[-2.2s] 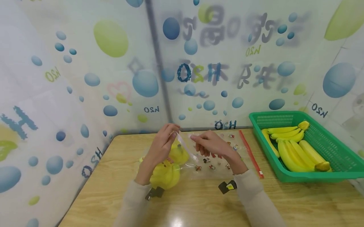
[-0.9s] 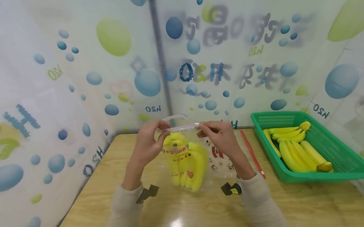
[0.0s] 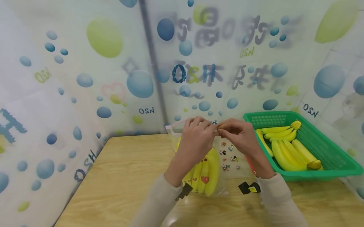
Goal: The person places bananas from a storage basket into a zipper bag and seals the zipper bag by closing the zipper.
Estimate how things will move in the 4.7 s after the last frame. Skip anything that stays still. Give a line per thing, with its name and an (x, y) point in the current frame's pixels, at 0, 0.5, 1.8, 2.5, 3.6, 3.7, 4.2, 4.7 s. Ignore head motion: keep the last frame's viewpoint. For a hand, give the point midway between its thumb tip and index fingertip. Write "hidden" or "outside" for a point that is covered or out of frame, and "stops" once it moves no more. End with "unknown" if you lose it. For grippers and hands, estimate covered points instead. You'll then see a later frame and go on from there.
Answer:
clear pink-zipper bag of bananas: (202, 165) (203, 168) (210, 165) (209, 164) (210, 165) (210, 165) (211, 166) (212, 168)
left hand: (213, 131) (212, 130) (206, 134) (199, 133) (196, 133) (194, 133) (195, 134) (199, 136)
right hand: (216, 131) (217, 130) (213, 133) (218, 132) (210, 132) (210, 132) (215, 134) (204, 138)

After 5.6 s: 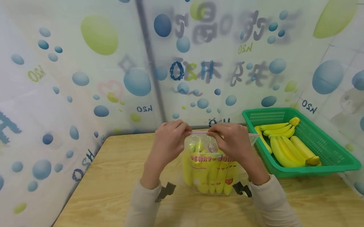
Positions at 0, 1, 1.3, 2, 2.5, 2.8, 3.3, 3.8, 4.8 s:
clear pink-zipper bag of bananas: (212, 165) (212, 164) (211, 165) (211, 165) (211, 165) (210, 166) (207, 163) (167, 140) (139, 143)
left hand: (187, 133) (176, 131) (182, 148) (188, 158) (187, 157) (187, 157) (182, 155) (141, 139) (113, 146)
right hand: (206, 133) (206, 135) (205, 135) (237, 128) (233, 152) (228, 161) (222, 157) (187, 142) (153, 153)

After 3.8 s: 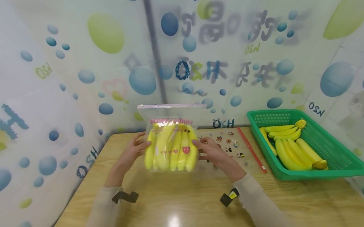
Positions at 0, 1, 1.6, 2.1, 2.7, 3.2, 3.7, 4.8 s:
clear pink-zipper bag of bananas: (171, 140) (143, 142) stops
red-zipper bag with cartoon prints: (227, 151) (227, 151) (227, 151) (227, 151) (227, 151) (222, 151) (210, 149) (210, 155)
left hand: (146, 138) (117, 144) (110, 145) (113, 126) (206, 140) (239, 154) (223, 156) (218, 152)
right hand: (192, 142) (157, 153) (156, 153) (175, 138) (237, 126) (252, 127) (249, 128) (223, 147)

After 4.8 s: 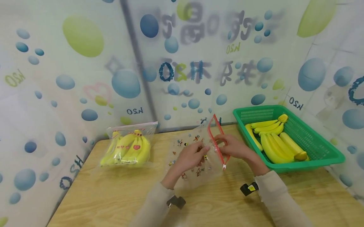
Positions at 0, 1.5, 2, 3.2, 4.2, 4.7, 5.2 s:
red-zipper bag with cartoon prints: (197, 154) (191, 161) (191, 161) (187, 160) stops
left hand: (205, 151) (186, 139) (179, 137) (183, 140) stops
right hand: (210, 146) (211, 148) (215, 148) (222, 135) unknown

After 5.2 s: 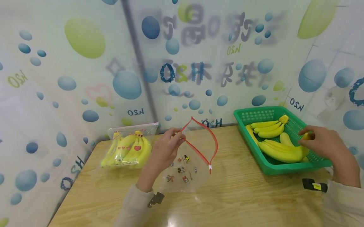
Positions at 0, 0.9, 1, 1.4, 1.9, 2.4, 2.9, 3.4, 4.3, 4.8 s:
red-zipper bag with cartoon prints: (187, 159) (185, 160) (185, 160) (185, 159) (185, 161) (182, 164) (182, 166) stops
large yellow banana bunch: hidden (270, 128) (265, 128) (239, 133) (213, 142) (200, 151) (193, 159) (189, 162) (183, 168) (181, 170)

